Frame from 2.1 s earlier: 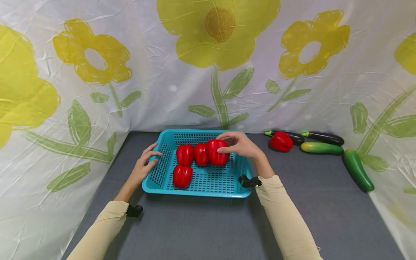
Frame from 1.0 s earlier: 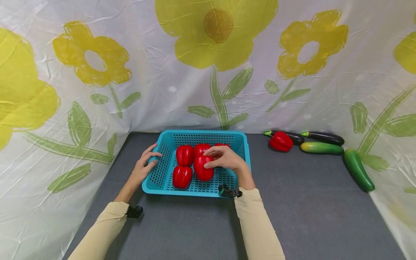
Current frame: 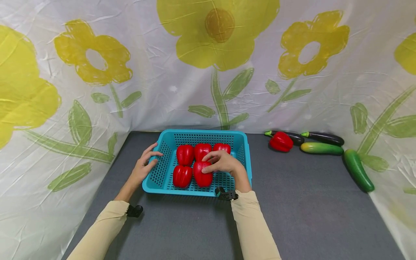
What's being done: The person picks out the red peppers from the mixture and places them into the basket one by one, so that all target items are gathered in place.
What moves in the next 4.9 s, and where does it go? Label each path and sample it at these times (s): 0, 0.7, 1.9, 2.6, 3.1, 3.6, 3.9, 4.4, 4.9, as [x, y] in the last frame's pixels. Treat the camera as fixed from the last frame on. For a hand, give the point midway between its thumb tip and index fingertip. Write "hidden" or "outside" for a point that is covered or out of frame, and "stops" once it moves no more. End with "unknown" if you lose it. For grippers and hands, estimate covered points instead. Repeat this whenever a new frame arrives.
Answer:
right hand: [198, 165] [202, 159] [231, 148] [259, 148] [274, 150] [284, 144] [283, 140] [276, 138] [272, 138]

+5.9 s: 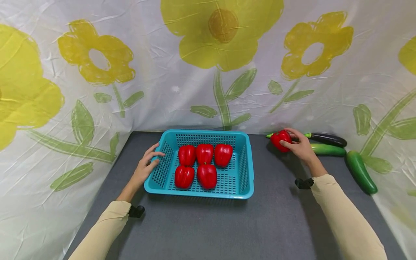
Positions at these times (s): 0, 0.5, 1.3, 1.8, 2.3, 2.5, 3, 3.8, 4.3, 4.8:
red bell pepper: [281, 141] [280, 142] [282, 143] [279, 145] [270, 143] [265, 143] [255, 149] [236, 161] [229, 169] [228, 171]
right hand: [277, 135] [277, 136] [279, 138] [277, 139] [267, 138] [263, 137] [252, 144] [232, 154] [227, 162] [225, 163]

